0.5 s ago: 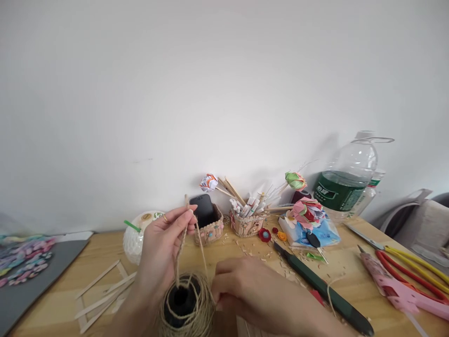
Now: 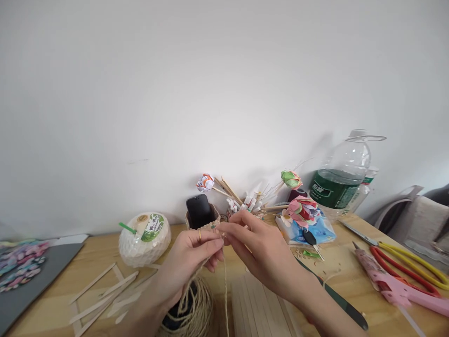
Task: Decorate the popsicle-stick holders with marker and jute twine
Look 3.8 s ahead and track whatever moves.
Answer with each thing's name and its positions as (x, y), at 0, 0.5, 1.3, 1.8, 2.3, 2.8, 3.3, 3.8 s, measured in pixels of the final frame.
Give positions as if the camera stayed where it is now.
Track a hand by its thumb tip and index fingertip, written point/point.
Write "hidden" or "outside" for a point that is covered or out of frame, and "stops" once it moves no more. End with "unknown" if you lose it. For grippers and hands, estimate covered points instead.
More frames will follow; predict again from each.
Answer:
jute twine strand: (223, 236) (223, 242) (228, 240) (224, 236) (226, 245) (223, 237) (225, 238) (233, 253)
left hand: (228, 238)/(226, 254) (228, 243)/(226, 257) (226, 243)/(228, 246) (225, 240)/(224, 246) (229, 250)/(227, 263) (221, 236)/(223, 233) (224, 243)/(222, 234) (230, 258)/(233, 243)
right hand: (230, 234)/(216, 231) (235, 237)/(225, 241) (239, 230)/(237, 235) (241, 235)/(229, 240) (236, 241)/(226, 244) (229, 238)/(219, 238) (236, 216)/(237, 227) (271, 196)/(275, 206)

